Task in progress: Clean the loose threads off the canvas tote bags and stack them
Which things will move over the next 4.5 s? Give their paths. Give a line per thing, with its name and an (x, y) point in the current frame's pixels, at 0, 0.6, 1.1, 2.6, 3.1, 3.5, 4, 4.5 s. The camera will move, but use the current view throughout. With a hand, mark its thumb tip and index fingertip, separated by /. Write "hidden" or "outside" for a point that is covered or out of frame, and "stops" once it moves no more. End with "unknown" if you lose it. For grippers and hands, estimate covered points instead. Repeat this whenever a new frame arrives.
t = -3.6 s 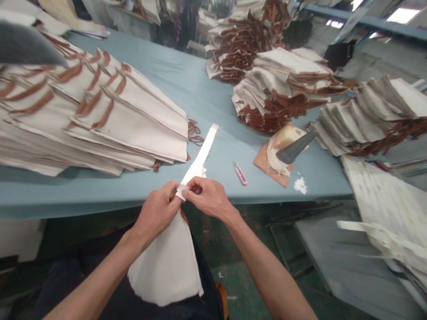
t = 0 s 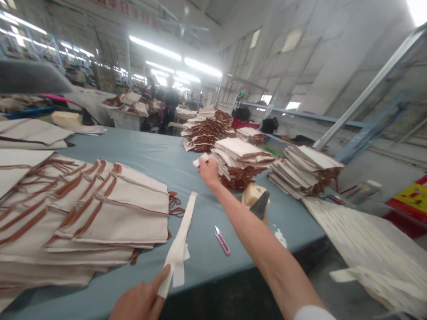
left hand: (152, 294)/(166, 268) outside outside unknown

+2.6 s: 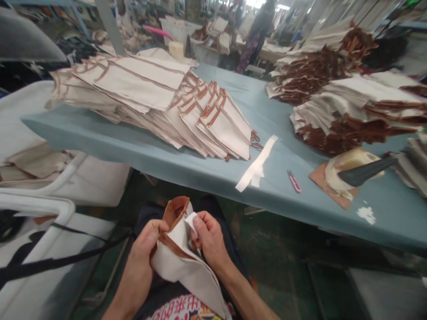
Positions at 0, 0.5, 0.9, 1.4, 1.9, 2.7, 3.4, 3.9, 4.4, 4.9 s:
cream canvas tote bag with brown lining: (181, 256) (170, 256) (167, 233) (168, 236) (171, 237) (179, 244) (177, 240) (172, 231) (175, 229) (180, 236)
white fabric strip: (191, 222) (188, 238) (189, 242) (189, 234) (187, 232) (185, 234) (186, 231) (185, 233) (187, 235) (184, 232)
left hand: (157, 226)/(163, 234) (166, 247)/(164, 260) (178, 230)/(184, 240) (177, 230)/(191, 236) (177, 229)/(183, 246) (174, 230)/(185, 243) (178, 227)/(185, 240) (177, 236)/(186, 244) (180, 236)/(185, 244) (179, 229)/(182, 242)
right hand: (193, 214)/(194, 227) (185, 232)/(188, 242) (187, 233)/(189, 248) (186, 230)/(190, 240) (185, 227)/(192, 235) (185, 229)/(192, 236) (185, 230)/(193, 235) (184, 231)/(192, 237) (187, 225)/(193, 236) (189, 225)/(188, 220)

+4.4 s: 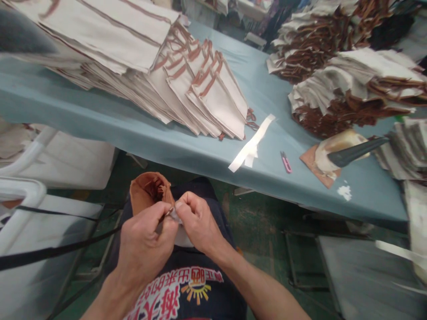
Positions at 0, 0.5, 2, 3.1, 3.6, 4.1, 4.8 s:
cream canvas tote bag with brown lining: (161, 209) (167, 216) (166, 246) (174, 241) (175, 245) (168, 247) (165, 242)
white fabric strip: (175, 215) (171, 212) (156, 271) (168, 253) (171, 257) (172, 267) (171, 250)
right hand: (175, 205)/(182, 215) (177, 204)/(176, 200) (136, 258)/(162, 221) (172, 225)/(181, 228) (171, 223)/(183, 227) (184, 234)/(179, 242) (183, 207)/(182, 222)

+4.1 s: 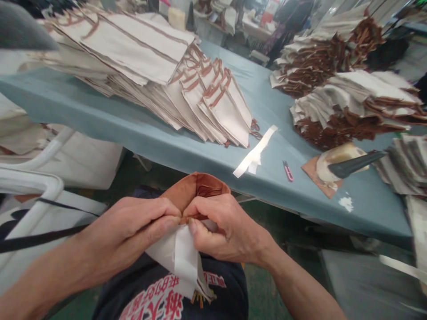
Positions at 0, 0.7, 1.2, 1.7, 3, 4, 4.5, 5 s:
cream canvas tote bag with brown lining: (181, 238) (183, 231) (188, 229) (188, 235) (183, 239) (176, 247) (174, 248) (194, 238)
white fabric strip: (185, 256) (187, 238) (192, 241) (176, 248) (194, 251) (178, 271) (152, 278) hidden
left hand: (177, 219)/(174, 225) (184, 182)/(177, 210) (199, 201)/(167, 222) (178, 203)/(168, 225) (187, 213)/(184, 230) unknown
right hand: (197, 227)/(192, 234) (198, 202)/(196, 215) (196, 205)/(202, 212) (206, 217)/(209, 215) (194, 217)/(195, 228) (182, 231)/(183, 237) (205, 218)/(208, 217) (206, 194)/(220, 201)

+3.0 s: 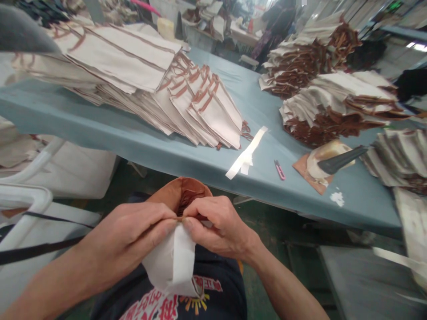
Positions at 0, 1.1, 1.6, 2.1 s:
cream canvas tote bag with brown lining: (172, 244) (162, 252) (163, 254) (180, 243)
white fabric strip: (183, 256) (165, 276) (138, 285) hidden
right hand: (183, 222)/(185, 232) (168, 236)/(171, 243) (195, 222)/(199, 221) (192, 199)/(207, 204)

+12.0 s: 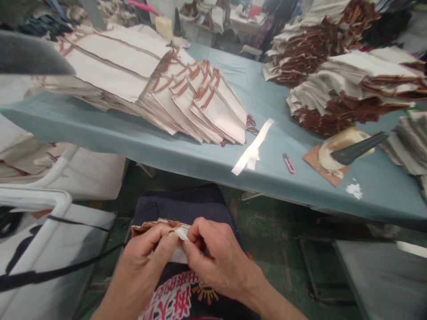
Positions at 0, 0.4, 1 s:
cream canvas tote bag with brown lining: (170, 242) (179, 220) (209, 206)
left hand: (176, 231)/(175, 255) (200, 225)/(196, 227) (222, 196)/(219, 213)
right hand: (188, 242)/(194, 252) (198, 235)/(204, 238) (238, 176)/(239, 163)

